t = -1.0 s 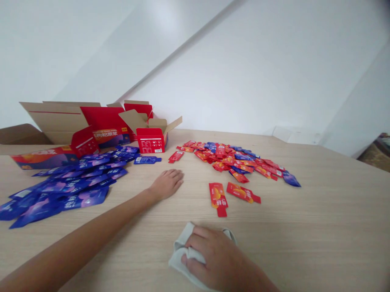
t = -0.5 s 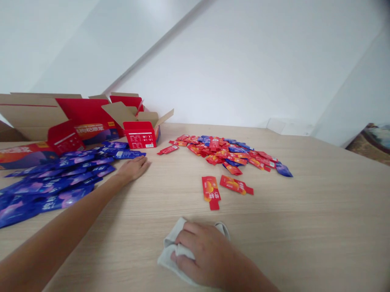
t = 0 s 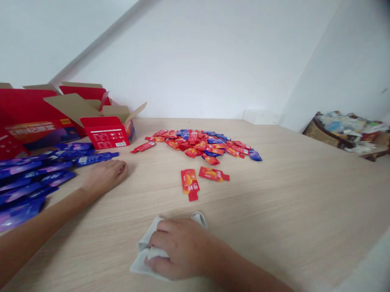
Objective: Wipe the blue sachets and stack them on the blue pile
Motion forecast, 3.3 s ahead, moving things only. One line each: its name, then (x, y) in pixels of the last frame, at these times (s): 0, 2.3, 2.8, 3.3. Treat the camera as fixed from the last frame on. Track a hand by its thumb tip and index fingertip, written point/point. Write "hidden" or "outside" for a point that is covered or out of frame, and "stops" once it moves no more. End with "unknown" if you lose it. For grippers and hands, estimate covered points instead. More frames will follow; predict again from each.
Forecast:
blue sachet: (255, 155) (254, 157) (247, 170) (245, 176)
left hand: (127, 167)/(124, 171) (260, 169)/(258, 161) (252, 184)/(245, 176) (242, 188)/(239, 182)

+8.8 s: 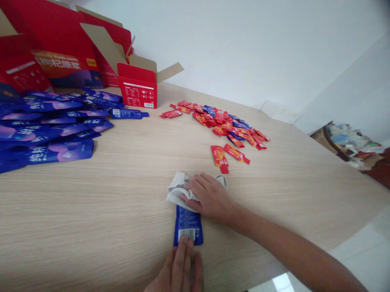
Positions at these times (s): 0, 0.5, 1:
light grey cloth: (182, 190) (177, 220) (201, 164)
right hand: (181, 196)/(186, 191) (180, 238)/(184, 230) (206, 157)/(207, 156)

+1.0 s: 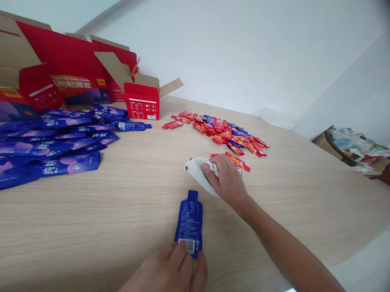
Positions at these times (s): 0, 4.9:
light grey cloth: (201, 173) (193, 181)
blue sachet: (190, 223) (179, 224)
left hand: (200, 272)/(201, 257) (191, 268)/(190, 260)
right hand: (205, 166)/(207, 165) (199, 175)/(201, 173)

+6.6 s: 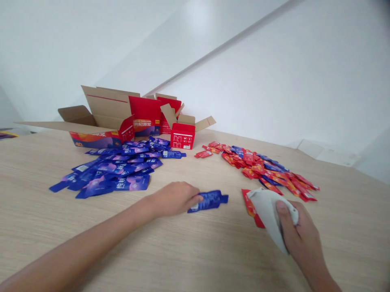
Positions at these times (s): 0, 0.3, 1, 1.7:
light grey cloth: (270, 214) (264, 215) (251, 225) (228, 259)
blue sachet: (207, 200) (175, 153) (163, 142) hidden
left hand: (204, 200)/(193, 206) (175, 154)/(176, 159) (198, 181)/(198, 188) (225, 223)/(221, 235)
right hand: (280, 203)/(277, 205) (275, 205)/(272, 206) (258, 214)/(255, 213) (232, 278)/(231, 267)

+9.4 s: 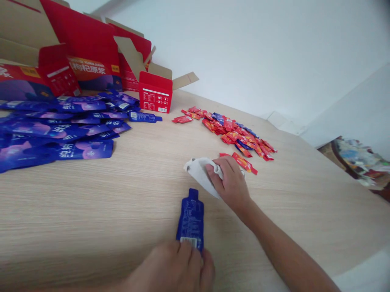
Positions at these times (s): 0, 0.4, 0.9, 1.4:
light grey cloth: (202, 174) (219, 178) (220, 181) (226, 177)
blue sachet: hidden (189, 227) (190, 226) (205, 179)
right hand: (209, 169)/(209, 166) (225, 171)/(224, 170) (225, 171)/(224, 171) (232, 166)/(231, 168)

